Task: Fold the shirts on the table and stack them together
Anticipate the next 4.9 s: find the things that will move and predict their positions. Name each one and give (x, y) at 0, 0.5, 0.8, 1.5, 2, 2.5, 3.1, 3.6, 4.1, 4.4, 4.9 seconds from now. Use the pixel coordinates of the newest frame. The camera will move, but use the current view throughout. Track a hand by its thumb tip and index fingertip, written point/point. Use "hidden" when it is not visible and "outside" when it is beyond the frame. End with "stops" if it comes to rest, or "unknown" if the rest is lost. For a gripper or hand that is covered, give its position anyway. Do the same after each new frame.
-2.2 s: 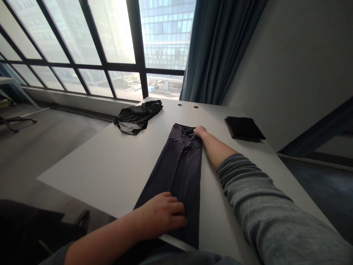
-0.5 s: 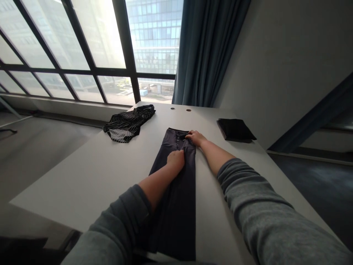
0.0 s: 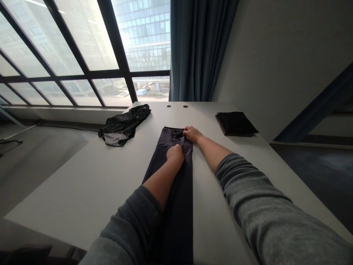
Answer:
dark grey buttoned shirt: (178, 184) (176, 182) (174, 180) (171, 177) (166, 186) (166, 187) (165, 187) (165, 193) (166, 198) (165, 200) (169, 177)
left hand: (180, 151)/(179, 150) (184, 147)/(183, 151) (174, 150)/(171, 153) (171, 195)/(173, 188) (158, 239)/(163, 234) (154, 249)/(160, 242) (120, 240)/(124, 237) (123, 251)/(126, 249) (118, 258)/(130, 259) (120, 246)/(127, 241) (142, 182)/(144, 182)
right hand: (185, 135)/(183, 136) (186, 131)/(184, 132) (181, 134)/(180, 131) (178, 148)/(176, 143) (170, 158)/(168, 152) (166, 159)/(167, 150) (196, 245)/(184, 245) (194, 260)/(184, 263) outside outside/(194, 260) (193, 189)/(190, 189)

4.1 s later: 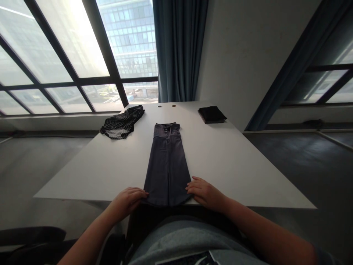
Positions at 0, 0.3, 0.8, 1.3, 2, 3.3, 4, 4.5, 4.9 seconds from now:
dark grey buttoned shirt: (167, 162) (167, 160) (167, 150) (168, 151) (168, 152) (170, 156) (168, 148) (168, 155) (168, 155)
left hand: (140, 199)/(147, 199) (142, 186)/(145, 186) (149, 153)/(149, 156) (152, 154)/(152, 155) (150, 144)/(149, 144) (160, 125)/(157, 122) (158, 124)/(157, 123) (156, 142)/(158, 140) (159, 147)/(160, 146)
right hand: (193, 195)/(186, 195) (192, 185)/(188, 185) (185, 153)/(183, 154) (185, 154)/(184, 154) (183, 143)/(183, 143) (174, 124)/(176, 119) (176, 122)/(176, 117) (182, 140)/(178, 139) (178, 145)/(176, 143)

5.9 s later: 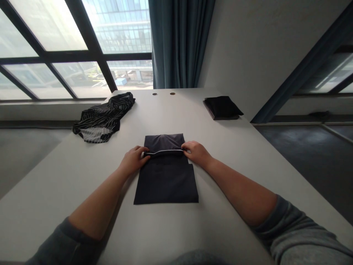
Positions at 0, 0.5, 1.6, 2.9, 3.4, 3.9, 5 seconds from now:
left hand: (148, 156)/(148, 151) (148, 155)/(147, 153) (184, 151)/(183, 151) (146, 149)/(144, 149) (146, 154)/(147, 152) (144, 156)/(147, 155) (148, 150)/(145, 141)
right hand: (185, 151)/(181, 150) (187, 152)/(184, 153) (185, 134)/(181, 136) (176, 140)/(174, 141) (148, 137)/(141, 139) (145, 139)/(146, 141) (181, 151)/(182, 141)

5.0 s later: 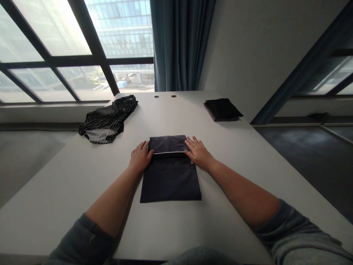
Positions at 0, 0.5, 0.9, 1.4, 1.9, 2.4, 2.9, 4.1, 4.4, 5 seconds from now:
dark grey buttoned shirt: (170, 168) (170, 167) (169, 166) (171, 172) (171, 186) (175, 188) (176, 186) (176, 185) (184, 174) (188, 152)
left hand: (152, 150)/(149, 142) (155, 147)/(152, 143) (154, 145)/(148, 134) (152, 153)/(149, 148) (142, 191)/(150, 193) (160, 179)/(164, 177) (171, 191)/(173, 173) (152, 169)/(148, 161) (155, 174)/(154, 163) (153, 173)/(154, 170)
right hand: (184, 151)/(184, 142) (181, 151)/(183, 141) (181, 151)/(182, 134) (185, 160)/(185, 154) (196, 179)/(189, 186) (190, 176)/(180, 171) (182, 191)/(182, 170) (193, 173)/(192, 155) (201, 163)/(194, 155) (200, 145)/(192, 133)

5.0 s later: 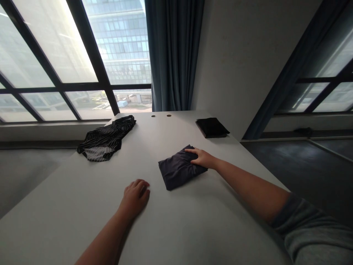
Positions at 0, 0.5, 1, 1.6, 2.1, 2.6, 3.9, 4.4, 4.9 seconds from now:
dark grey buttoned shirt: (180, 168) (203, 115) (212, 122) stops
black shirt with white stripes: (106, 138) (106, 138) (106, 138) (106, 138) (107, 137) (111, 139) (139, 163) (182, 169) (175, 166)
plain black garment: hidden hidden hidden hidden hidden hidden (113, 143) (111, 153) (115, 140)
left hand: (147, 190)/(149, 187) (144, 188)/(147, 181) (144, 188)/(147, 181) (142, 181)/(142, 175) (115, 153)/(110, 150) (127, 157)/(128, 155) (114, 154)/(113, 152) (95, 147)/(92, 147) (124, 148)/(125, 144)
right hand: (192, 161)/(184, 150) (208, 114)/(211, 106) (214, 128)/(220, 126) (199, 157)/(199, 151) (194, 167)/(193, 159) (193, 165)/(192, 159) (179, 175)/(175, 177) (218, 164)/(212, 160) (193, 174)/(190, 166)

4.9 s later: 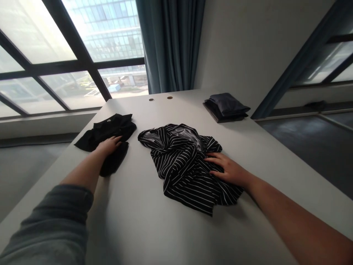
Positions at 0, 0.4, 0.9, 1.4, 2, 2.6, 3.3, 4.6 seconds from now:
black shirt with white stripes: (186, 163) (188, 170) (193, 176) (205, 181) (200, 180) (208, 190) (206, 185) (208, 190)
left hand: (121, 142)/(121, 137) (134, 134)/(134, 130) (203, 197)/(203, 196) (207, 195)/(195, 193) (203, 188)/(195, 190) (205, 185)/(200, 184) (211, 191)/(208, 184) (205, 183)/(198, 184)
right hand: (209, 171)/(203, 160) (209, 180)/(204, 172) (232, 179)/(232, 180) (217, 187)/(208, 178) (209, 196)/(208, 196) (212, 224)/(215, 226) (211, 190)/(212, 185) (216, 185)/(214, 182)

